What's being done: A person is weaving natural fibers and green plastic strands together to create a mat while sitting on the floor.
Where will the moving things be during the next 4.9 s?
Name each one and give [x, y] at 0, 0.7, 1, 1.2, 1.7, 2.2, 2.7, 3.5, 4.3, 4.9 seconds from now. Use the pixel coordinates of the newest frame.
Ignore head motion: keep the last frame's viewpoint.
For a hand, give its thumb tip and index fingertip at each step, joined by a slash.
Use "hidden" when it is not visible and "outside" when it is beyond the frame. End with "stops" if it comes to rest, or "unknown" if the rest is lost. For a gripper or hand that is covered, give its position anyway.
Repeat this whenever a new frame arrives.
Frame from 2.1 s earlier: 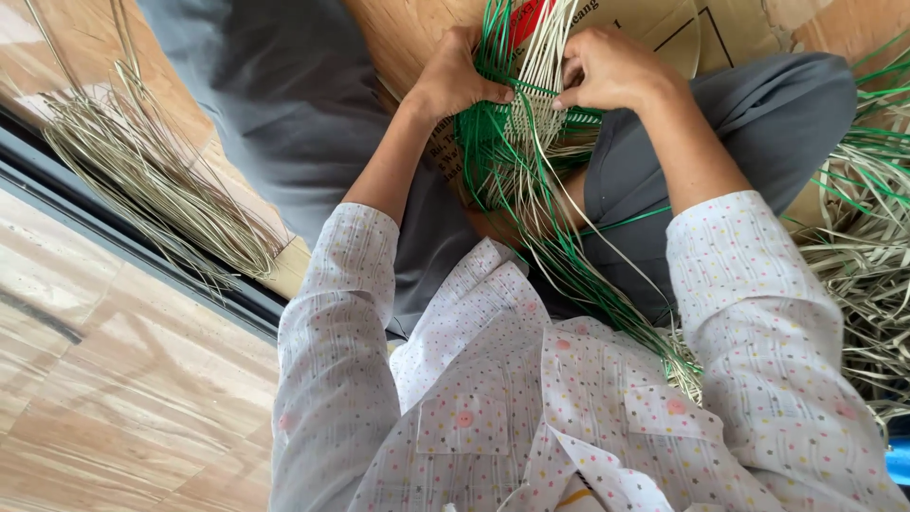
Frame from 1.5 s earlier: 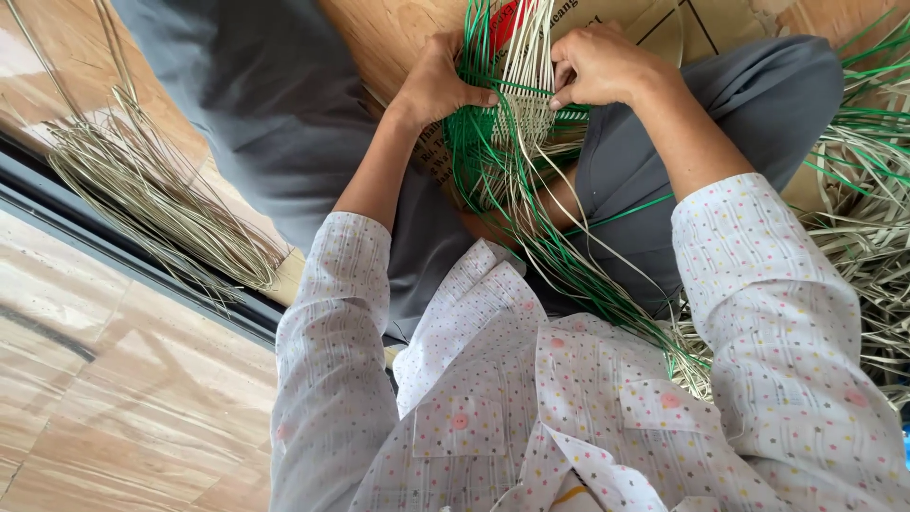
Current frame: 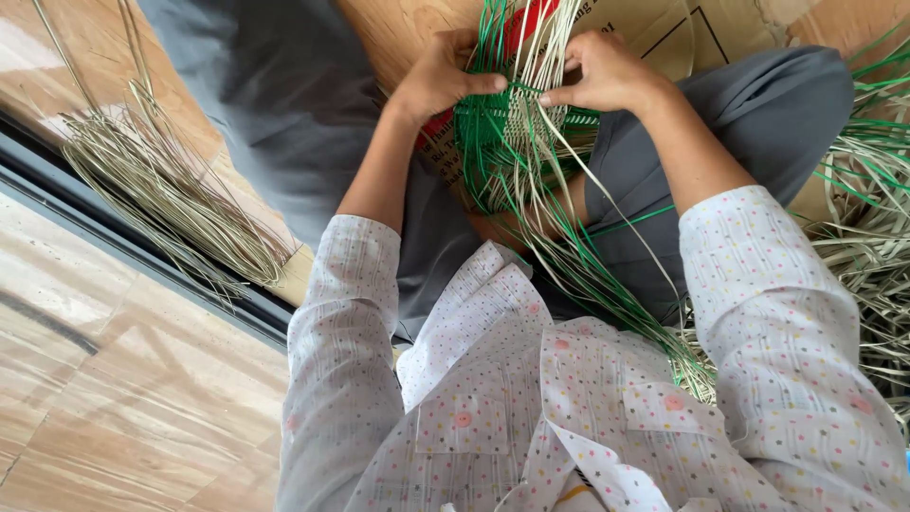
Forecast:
left hand: [509, 78]/[506, 48] [482, 47]/[477, 65] [451, 91]/[453, 88] [452, 74]/[465, 82] [477, 75]/[482, 57] [477, 66]/[483, 39] [462, 50]/[475, 42] [479, 69]/[470, 39] [479, 72]/[468, 38] [481, 64]/[476, 37]
right hand: [541, 101]/[549, 77] [504, 69]/[510, 51] [571, 37]/[577, 6] [511, 63]/[506, 57] [498, 93]/[488, 80] [484, 52]/[497, 67] [487, 49]/[485, 39] [481, 102]/[487, 101] [478, 45]/[482, 54] [479, 69]/[483, 61]

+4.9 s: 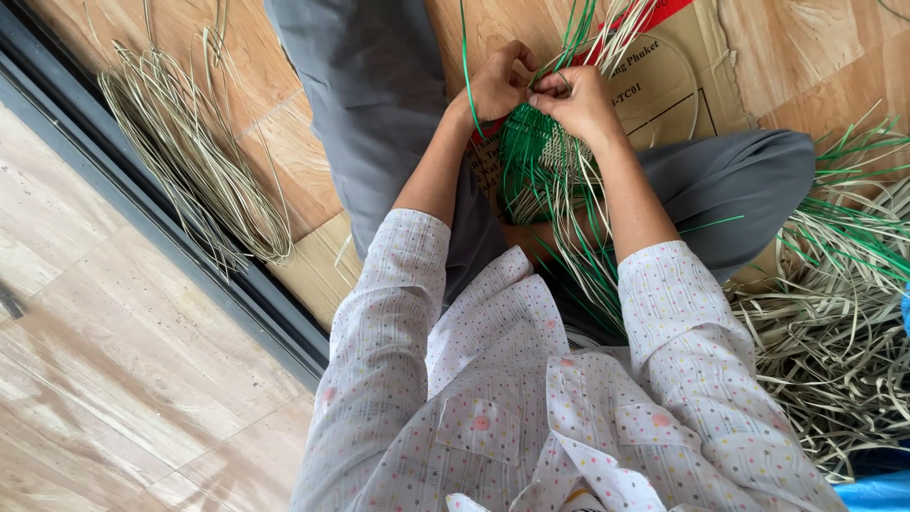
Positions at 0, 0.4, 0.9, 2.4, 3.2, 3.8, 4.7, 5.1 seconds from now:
right hand: [528, 96]/[533, 90] [537, 67]/[539, 72] [514, 130]/[516, 131] [541, 96]/[534, 95] [546, 77]/[552, 90] [535, 96]/[538, 91] [534, 128]/[533, 131] [532, 121]/[526, 125]

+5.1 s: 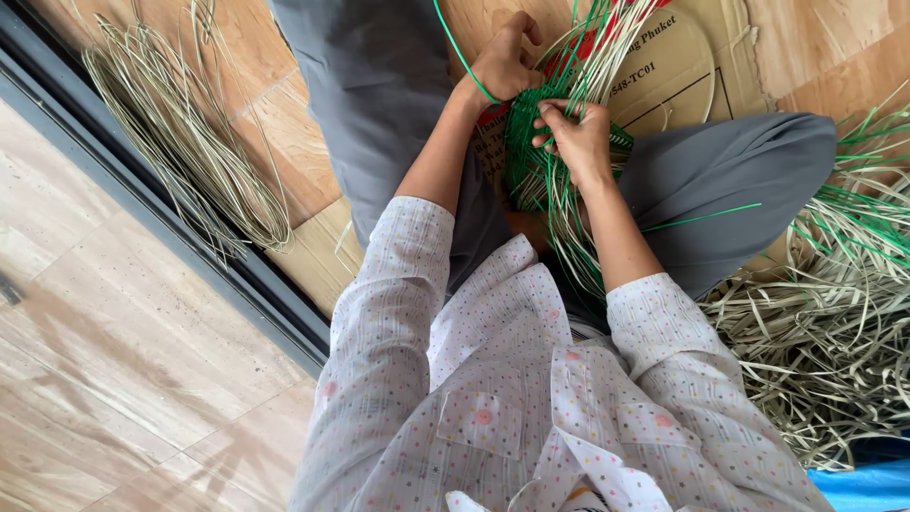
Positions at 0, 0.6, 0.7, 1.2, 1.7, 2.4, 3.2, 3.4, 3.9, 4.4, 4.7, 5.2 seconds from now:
right hand: [542, 103]/[535, 107] [545, 96]/[547, 102] [555, 68]/[557, 74] [551, 69]/[554, 70] [550, 65]/[552, 66] [525, 118]/[526, 121] [542, 111]/[537, 114] [540, 109]/[536, 110] [533, 98]/[537, 110] [572, 45]/[580, 45] [555, 76]/[554, 72] [550, 68]/[556, 65]

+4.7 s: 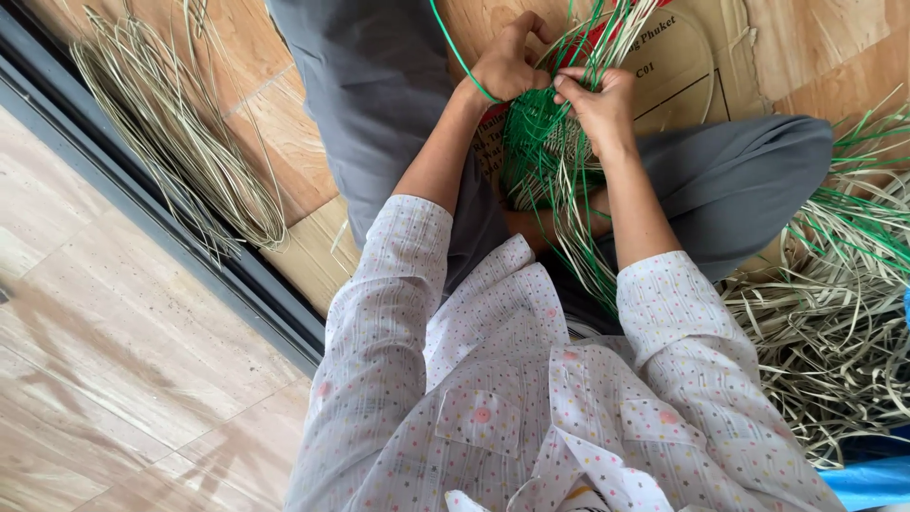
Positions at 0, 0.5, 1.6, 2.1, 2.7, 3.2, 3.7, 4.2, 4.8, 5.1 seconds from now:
right hand: [556, 76]/[556, 72] [551, 68]/[557, 65] [553, 111]/[550, 114] [545, 102]/[540, 106] [563, 72]/[563, 70] [571, 50]/[573, 59] [533, 127]/[538, 132] [546, 112]/[544, 122] [576, 56]/[581, 56] [561, 76]/[564, 82]

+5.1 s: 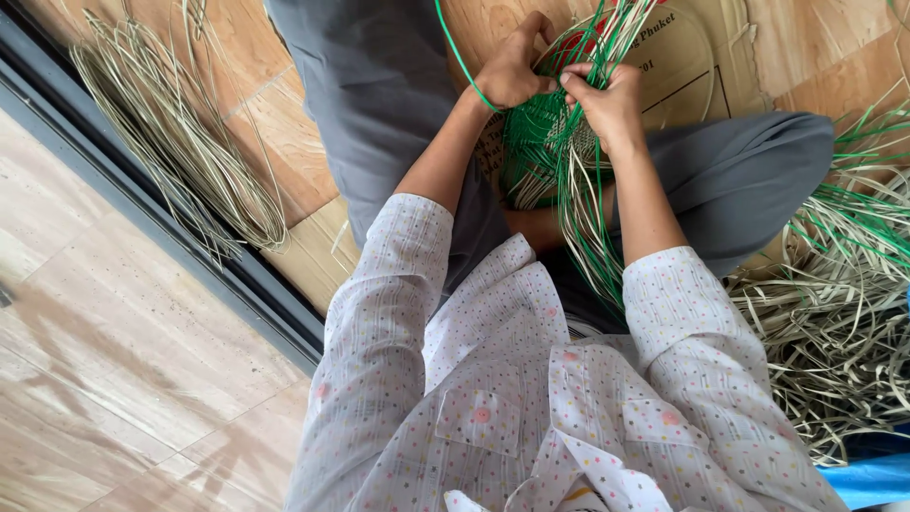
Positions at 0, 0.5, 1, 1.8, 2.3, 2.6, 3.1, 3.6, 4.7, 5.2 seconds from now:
right hand: [563, 74]/[566, 79] [569, 60]/[580, 64] [538, 119]/[538, 123] [544, 117]/[551, 129] [565, 79]/[570, 81] [565, 69]/[579, 78] [542, 116]/[542, 120] [564, 133]/[557, 123] [564, 81]/[574, 88] [552, 108]/[558, 115]

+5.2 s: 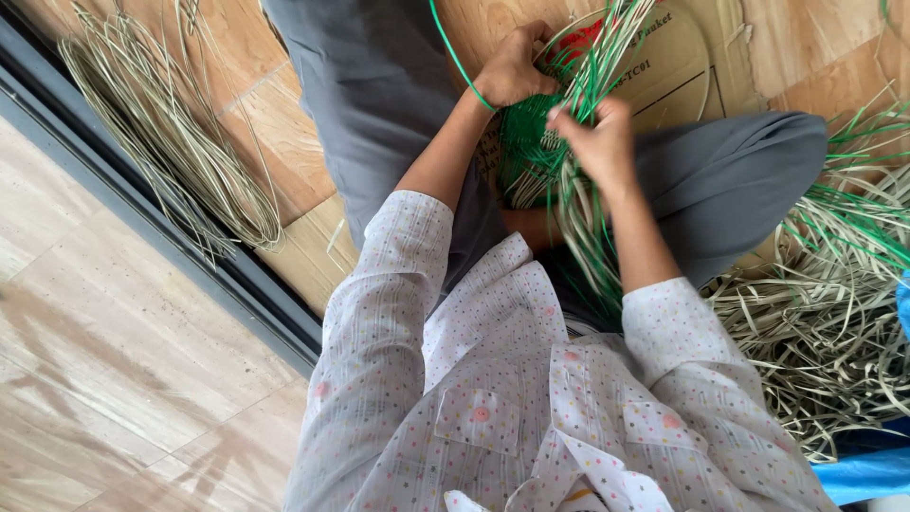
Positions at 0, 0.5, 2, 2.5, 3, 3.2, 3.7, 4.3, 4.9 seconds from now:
right hand: [556, 106]/[562, 113] [546, 141]/[540, 140] [574, 71]/[584, 79] [568, 81]/[575, 87] [538, 140]/[546, 146] [533, 143]/[536, 148] [573, 122]/[570, 123] [559, 116]/[562, 122] [574, 87]/[573, 82]

